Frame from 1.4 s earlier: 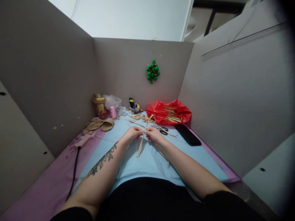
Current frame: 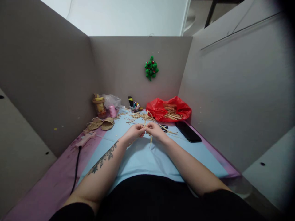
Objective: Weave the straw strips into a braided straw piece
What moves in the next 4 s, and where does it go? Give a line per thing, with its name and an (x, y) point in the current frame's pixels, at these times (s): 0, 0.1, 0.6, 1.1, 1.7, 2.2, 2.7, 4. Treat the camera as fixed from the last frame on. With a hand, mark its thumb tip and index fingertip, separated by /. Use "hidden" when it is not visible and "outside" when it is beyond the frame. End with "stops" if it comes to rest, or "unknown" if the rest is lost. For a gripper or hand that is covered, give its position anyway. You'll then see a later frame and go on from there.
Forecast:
partly braided straw strips: (145, 127) (146, 127) (145, 127) (139, 129) (144, 128) stops
right hand: (145, 130)/(147, 130) (144, 130)/(147, 130) (145, 131)/(146, 133) (141, 132)/(138, 132) (143, 128)/(145, 130) (143, 130)/(144, 132) (144, 130)/(145, 133) (142, 126)/(144, 126)

